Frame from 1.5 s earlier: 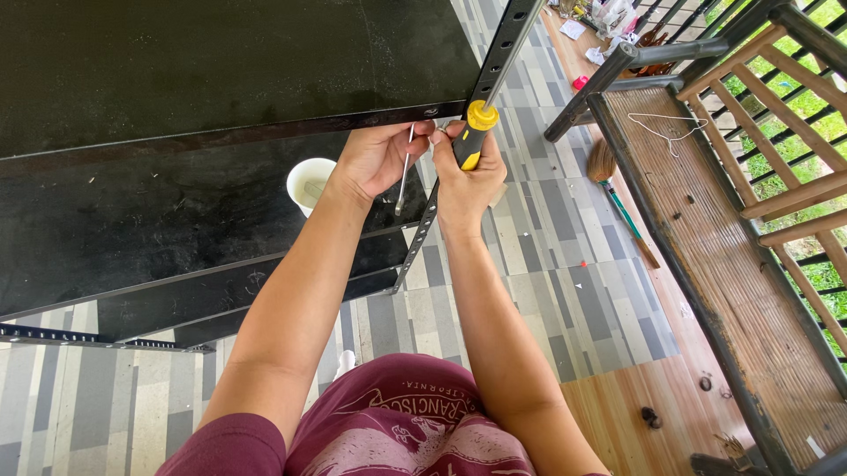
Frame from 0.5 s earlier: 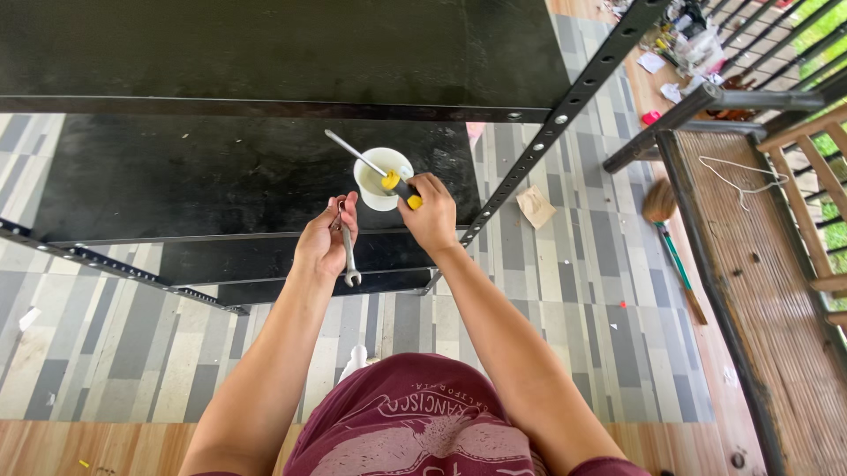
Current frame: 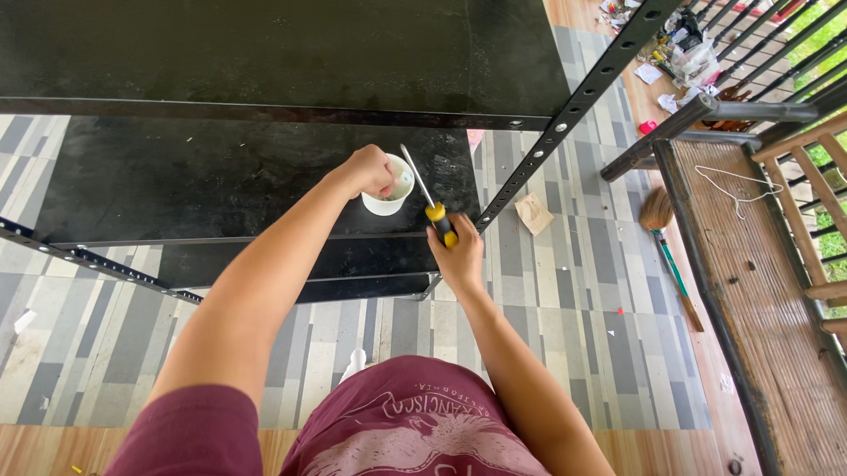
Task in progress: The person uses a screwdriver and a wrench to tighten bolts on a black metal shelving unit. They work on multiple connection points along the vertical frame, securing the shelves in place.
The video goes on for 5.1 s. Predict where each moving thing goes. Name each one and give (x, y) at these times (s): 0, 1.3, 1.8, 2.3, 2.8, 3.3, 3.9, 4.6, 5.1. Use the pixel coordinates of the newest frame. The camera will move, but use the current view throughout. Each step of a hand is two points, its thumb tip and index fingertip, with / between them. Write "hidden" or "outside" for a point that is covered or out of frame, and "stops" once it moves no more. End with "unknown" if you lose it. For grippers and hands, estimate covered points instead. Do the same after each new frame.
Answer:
yellow and black screwdriver: (435, 213) (495, 243) (494, 243) (495, 248) (492, 243) (496, 245) (493, 237) (501, 229) (501, 225)
silver wrench: hidden hidden hidden (444, 153) (427, 160) hidden hidden (459, 157) (456, 155)
small silver bolt: (561, 127) (561, 127) (561, 127) (561, 127) (561, 127) (561, 127) (561, 127) (561, 127) (483, 114)
left hand: (382, 192)/(384, 192) (447, 139)/(458, 133) (453, 134)/(458, 134) (450, 122)/(457, 128) (444, 120)/(454, 123) (460, 129)/(465, 125) (466, 140)/(465, 134) (481, 133)/(481, 123) (476, 134)/(476, 123)
right hand: (431, 228)/(443, 226) (482, 287)/(515, 240) (484, 289)/(514, 241) (486, 293)/(514, 245) (483, 290)/(512, 242) (482, 291)/(514, 246) (485, 283)/(511, 240) (495, 274)/(516, 233) (497, 269)/(519, 228)

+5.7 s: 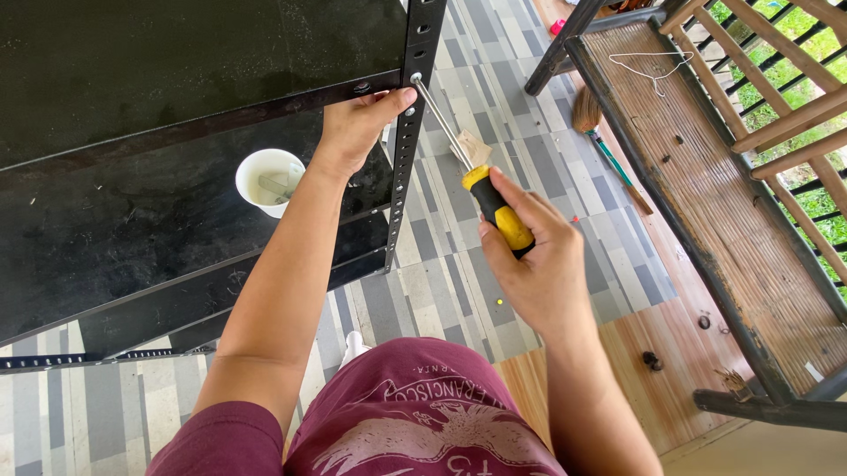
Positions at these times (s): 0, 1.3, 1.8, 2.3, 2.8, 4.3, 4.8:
yellow and black screwdriver: (476, 177) (471, 176) (474, 174) (450, 183) (452, 184) (456, 176) (465, 168)
small silver bolt: (416, 78) (410, 81) (419, 83) (406, 78) (394, 82) stops
left hand: (412, 96)/(407, 84) (399, 99)/(391, 90) (395, 102)/(388, 90) (395, 93)/(388, 81) (394, 94)/(387, 82) (390, 89)/(385, 79) (388, 89)/(383, 81)
right hand: (484, 221)/(493, 164) (543, 237)/(558, 186) (541, 249)/(539, 226) (515, 222)/(466, 228) (460, 238)/(470, 188) (498, 235)/(487, 192) (482, 231)/(498, 180)

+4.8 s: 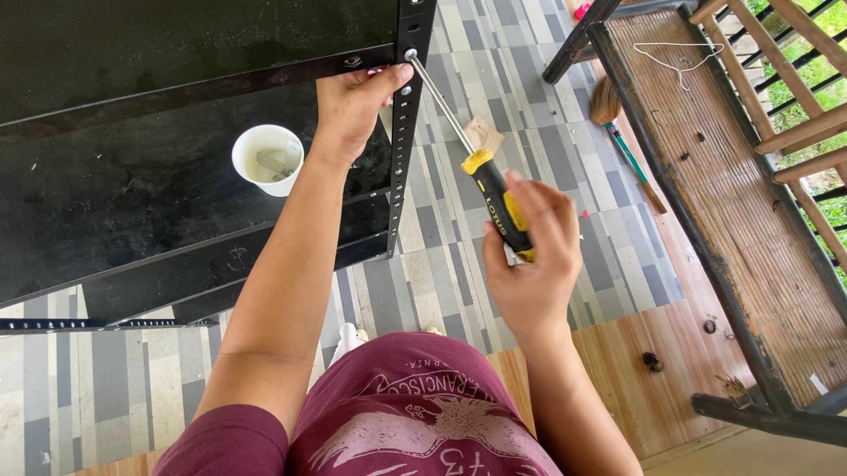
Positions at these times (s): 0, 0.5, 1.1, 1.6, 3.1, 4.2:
yellow and black screwdriver: (478, 161) (500, 143) (493, 150) (488, 164) (492, 157) (483, 165)
right hand: (489, 229)/(512, 177) (522, 210)/(573, 185) (535, 230)/(539, 196) (519, 221)/(540, 179) (515, 212)/(541, 164) (505, 229)/(536, 169)

